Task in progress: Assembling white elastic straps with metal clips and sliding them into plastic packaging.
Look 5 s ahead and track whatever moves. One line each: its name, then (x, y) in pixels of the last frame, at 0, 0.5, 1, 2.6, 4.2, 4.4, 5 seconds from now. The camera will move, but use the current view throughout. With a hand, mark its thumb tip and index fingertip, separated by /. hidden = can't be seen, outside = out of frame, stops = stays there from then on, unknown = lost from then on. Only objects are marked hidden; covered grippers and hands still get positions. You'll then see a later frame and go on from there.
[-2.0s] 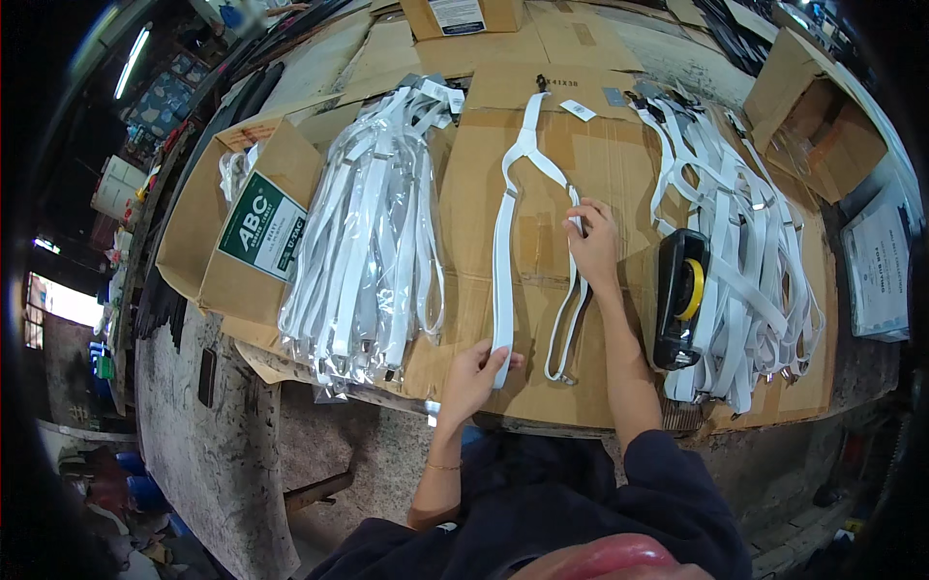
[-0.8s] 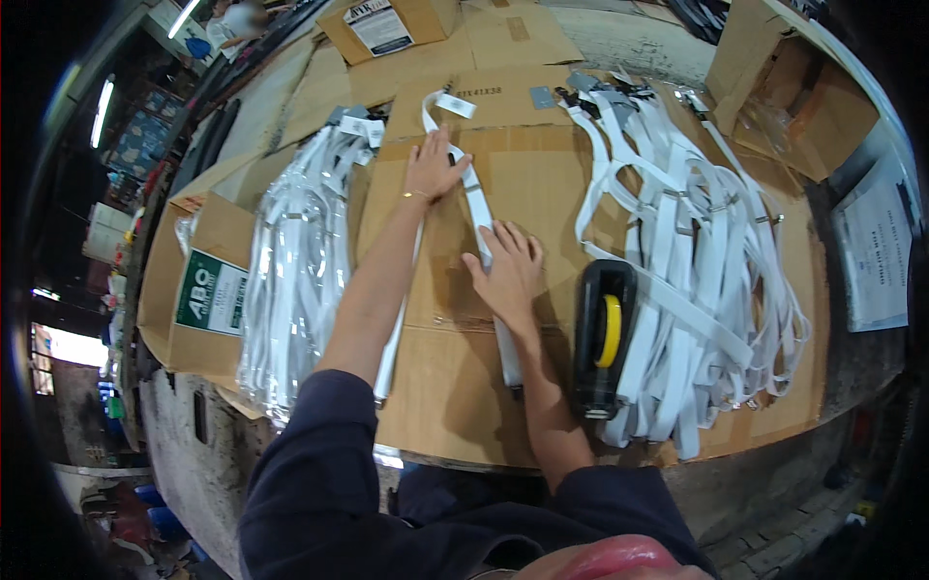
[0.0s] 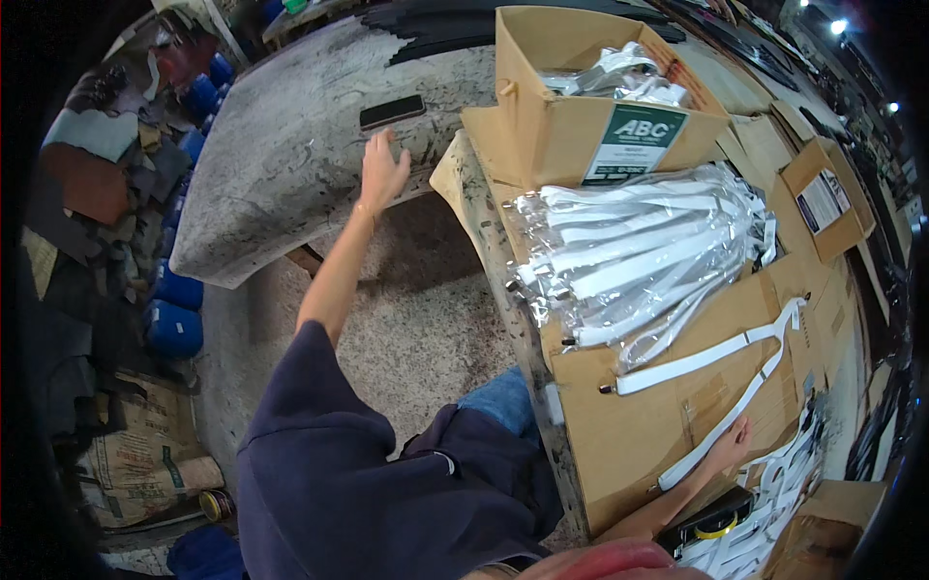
clear plastic sleeve: hidden hidden hidden (547, 398) hidden outside (551, 491)
left hand: (403, 153)/(388, 130) (404, 127)/(379, 109) (452, 271)/(442, 251) (516, 381)/(519, 371) (552, 385)/(534, 380) (548, 385)/(541, 384) (601, 388)/(607, 396)
right hand: (744, 418)/(746, 415) (749, 438)/(742, 437) (738, 415)/(738, 415) (565, 431)/(584, 420) unknown

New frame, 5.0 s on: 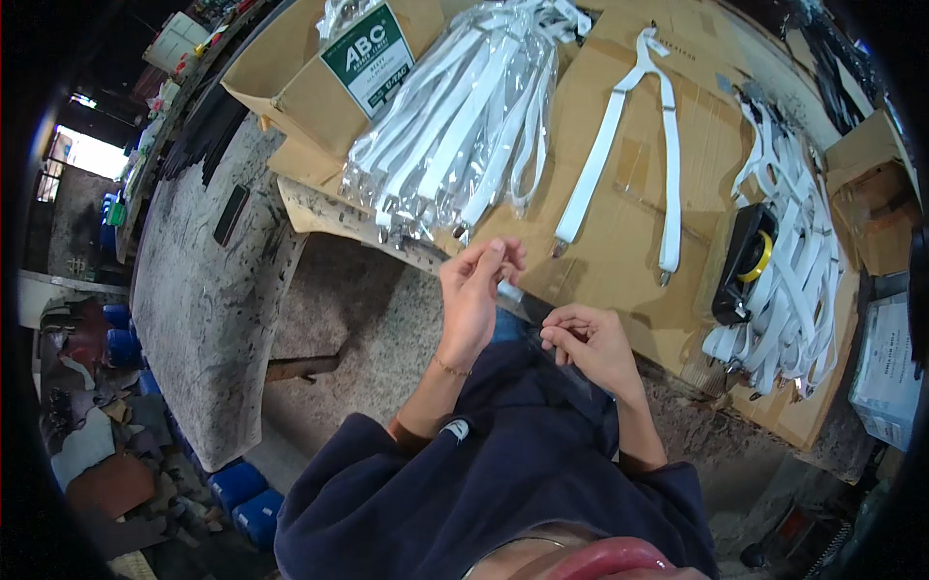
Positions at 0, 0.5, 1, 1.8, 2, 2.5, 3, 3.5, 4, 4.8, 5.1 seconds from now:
clear plastic sleeve: (559, 362) (564, 331) (579, 351) (567, 353) (581, 351) (568, 345) (562, 341) (562, 346) (564, 337) (468, 324) (529, 324)
left hand: (501, 245)/(517, 246) (542, 254)/(540, 257) (544, 251)/(528, 233) (536, 263)/(537, 263) (553, 259)/(555, 263) (550, 258)/(551, 262) (549, 265)/(549, 264) (542, 269)/(544, 265) (543, 262)/(542, 270) (240, 321)/(248, 315) (447, 294)/(437, 270)
right hand: (548, 332)/(547, 330) (568, 281)/(571, 254) (565, 274)/(569, 265) (550, 268)/(548, 264) (565, 266)/(568, 255) (558, 275)/(568, 250) (553, 284)/(567, 254) (549, 286)/(561, 260) (558, 283)/(555, 277) (658, 324)/(657, 318) (585, 295)/(589, 273)

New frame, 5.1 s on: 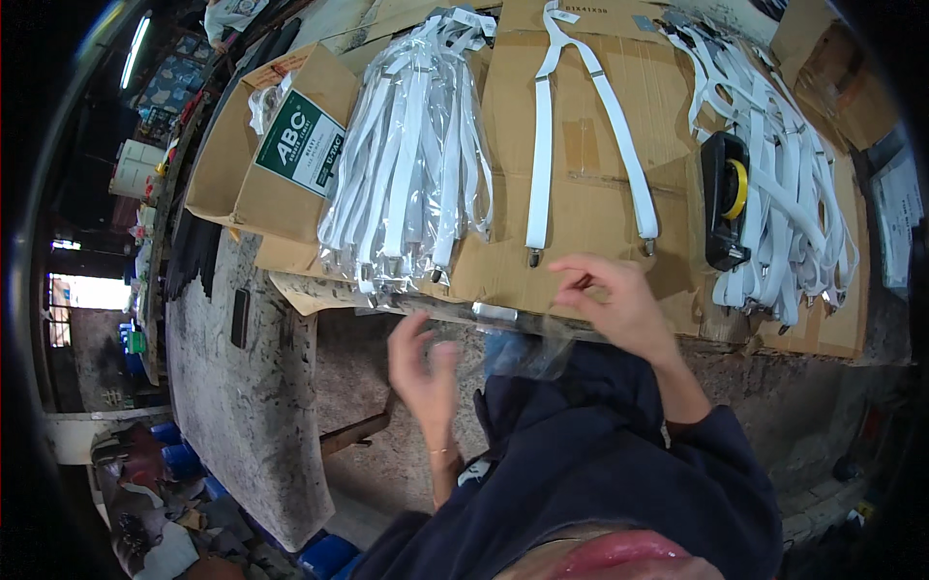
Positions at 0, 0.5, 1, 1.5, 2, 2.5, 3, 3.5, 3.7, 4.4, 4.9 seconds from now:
white Y-shaped suspenders with metal clips: (557, 42) (557, 42) (557, 42) (557, 42) (547, 101) (545, 108) (546, 105) (544, 67) (552, 72) (564, 104) (582, 129)
clear plastic sleeve: (523, 341) (550, 317) (550, 325) (543, 327) (531, 310) (549, 304) (551, 294) (565, 252) (567, 246) (575, 276) (564, 276)
left hand: (441, 335)/(426, 316) (559, 268)/(562, 266) (559, 278)/(535, 248) (541, 284)/(541, 282) (529, 276)/(522, 278) (544, 278)/(538, 277) (547, 256)/(548, 252) (556, 261)/(551, 255) (552, 250)/(538, 237) (577, 249)/(552, 249) (582, 205)/(558, 203)
right hand: (568, 295)/(564, 273) (566, 289)/(571, 262) (558, 298)/(565, 279) (556, 289)/(562, 265) (543, 234)/(557, 230) (547, 239)/(551, 232) (551, 242)/(553, 245) (557, 209)/(564, 191) (558, 219)/(563, 197) (569, 163)/(565, 171) (583, 152)/(576, 157)

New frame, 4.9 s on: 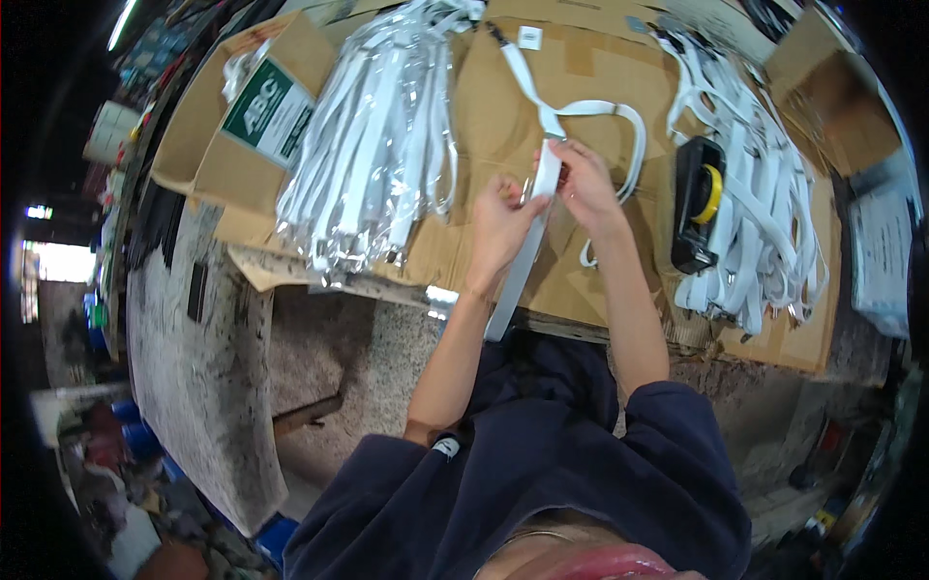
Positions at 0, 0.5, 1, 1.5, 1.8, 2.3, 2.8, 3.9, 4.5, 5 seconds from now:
white Y-shaped suspenders with metal clips: (550, 122) (543, 115) (547, 136) (567, 110) (564, 116) (556, 107) (566, 97) (569, 121) (546, 31) (544, 43)
clear plastic sleeve: (518, 268) (511, 241) (515, 240) (513, 239) (514, 239) (521, 241) (526, 240) (526, 253) (483, 185) (488, 163)
left hand: (542, 198)/(518, 194) (529, 166)/(507, 163) (551, 149)/(529, 135) (547, 158)/(525, 140) (557, 135)/(535, 119) (559, 132)/(539, 116) (572, 123)/(553, 100) (568, 141)/(567, 148) (540, 24)/(538, 33) (534, 46)/(519, 39)
right hand: (548, 144)/(541, 148) (545, 123)/(544, 131) (566, 122)/(548, 130) (569, 119)/(576, 126) (572, 114)/(553, 121) (567, 117)/(556, 112) (595, 94)/(595, 85) (580, 118)/(581, 121) (603, 210)/(598, 213) (590, 254)/(580, 262)

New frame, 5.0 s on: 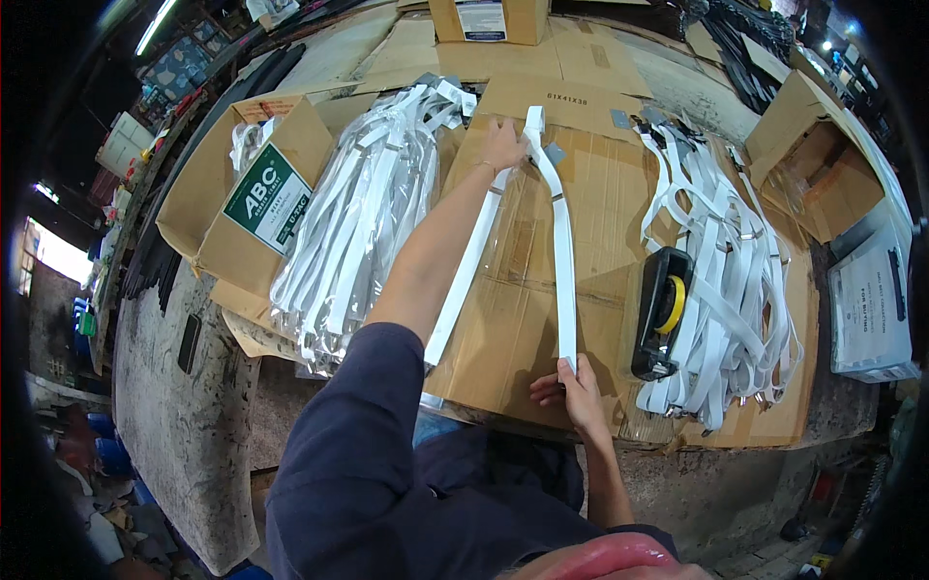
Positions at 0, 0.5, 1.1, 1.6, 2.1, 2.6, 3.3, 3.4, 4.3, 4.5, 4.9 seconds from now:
white Y-shaped suspenders with metal clips: (534, 142) (539, 145) (559, 138) (570, 142) (530, 171) stops
clear plastic sleeve: (473, 261) (464, 282) (493, 260) (495, 258) (467, 289) stops
left hand: (527, 140)/(513, 131) (549, 211)/(546, 180) (554, 138)/(563, 146) (563, 135)/(563, 132) (387, 357)/(380, 347) (425, 411)/(412, 395) (417, 406)/(400, 379) (408, 402)/(392, 376) (403, 389)/(392, 352) (412, 386)/(397, 352) (414, 382)/(397, 351)
right hand: (561, 358)/(553, 363) (575, 369)/(577, 354) (575, 373)/(577, 360) (562, 388)/(570, 368) (582, 354)/(591, 339) (459, 409)/(440, 398) (443, 398)/(440, 393) (443, 398)/(439, 393) (441, 393)/(447, 387) (439, 390)/(450, 384) (451, 389)/(461, 384)

